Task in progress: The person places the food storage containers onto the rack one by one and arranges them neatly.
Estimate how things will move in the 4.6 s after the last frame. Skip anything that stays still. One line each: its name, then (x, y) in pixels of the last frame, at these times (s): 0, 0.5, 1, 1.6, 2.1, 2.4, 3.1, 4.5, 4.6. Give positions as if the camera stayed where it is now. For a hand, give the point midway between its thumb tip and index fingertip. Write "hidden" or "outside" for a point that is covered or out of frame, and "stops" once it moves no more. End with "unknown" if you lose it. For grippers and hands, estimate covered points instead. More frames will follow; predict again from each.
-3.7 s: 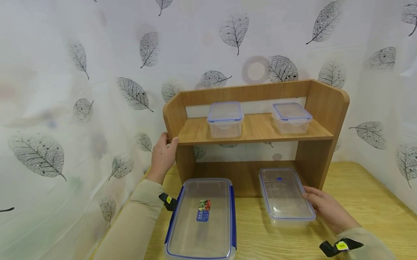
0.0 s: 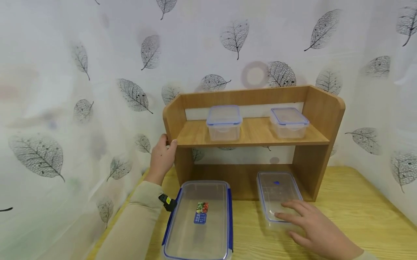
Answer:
medium clear container with thin blue rim: (280, 199) (279, 197) (279, 194) (278, 189) (277, 187) (278, 187) (279, 187) (276, 179) (276, 178)
right hand: (279, 224) (280, 217) (280, 214) (280, 206) (281, 204) (281, 207) (281, 217) (279, 201) (279, 200)

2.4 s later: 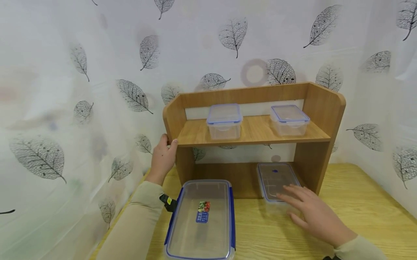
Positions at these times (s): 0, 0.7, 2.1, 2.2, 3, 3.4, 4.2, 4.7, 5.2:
medium clear container with thin blue rim: (279, 185) (280, 185) (277, 177) (277, 176) stops
right hand: (282, 205) (283, 215) (281, 199) (280, 198) (279, 193) (279, 193) (251, 204) (242, 206) (233, 209)

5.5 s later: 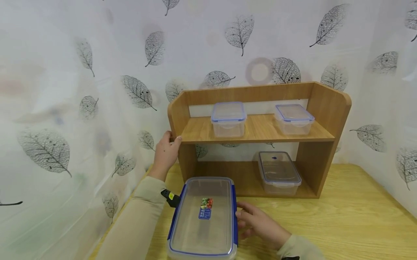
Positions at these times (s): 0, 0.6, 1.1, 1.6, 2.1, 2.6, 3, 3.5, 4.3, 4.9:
large clear container with blue clips and label: (204, 216) (204, 216) (204, 216) (206, 214) (212, 208) (217, 205) stops
right hand: (235, 207) (231, 209) (231, 209) (233, 207) (239, 201) (242, 198) (244, 197) (239, 204) (222, 250) (222, 248)

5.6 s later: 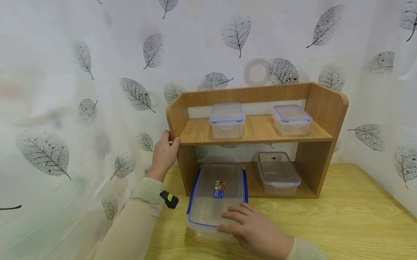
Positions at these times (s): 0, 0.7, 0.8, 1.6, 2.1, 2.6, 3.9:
large clear container with blue clips and label: (218, 197) (219, 190) (219, 190) (218, 182) (219, 177) (219, 173) (219, 173)
right hand: (225, 232) (227, 221) (226, 220) (227, 206) (227, 199) (226, 195) (229, 195)

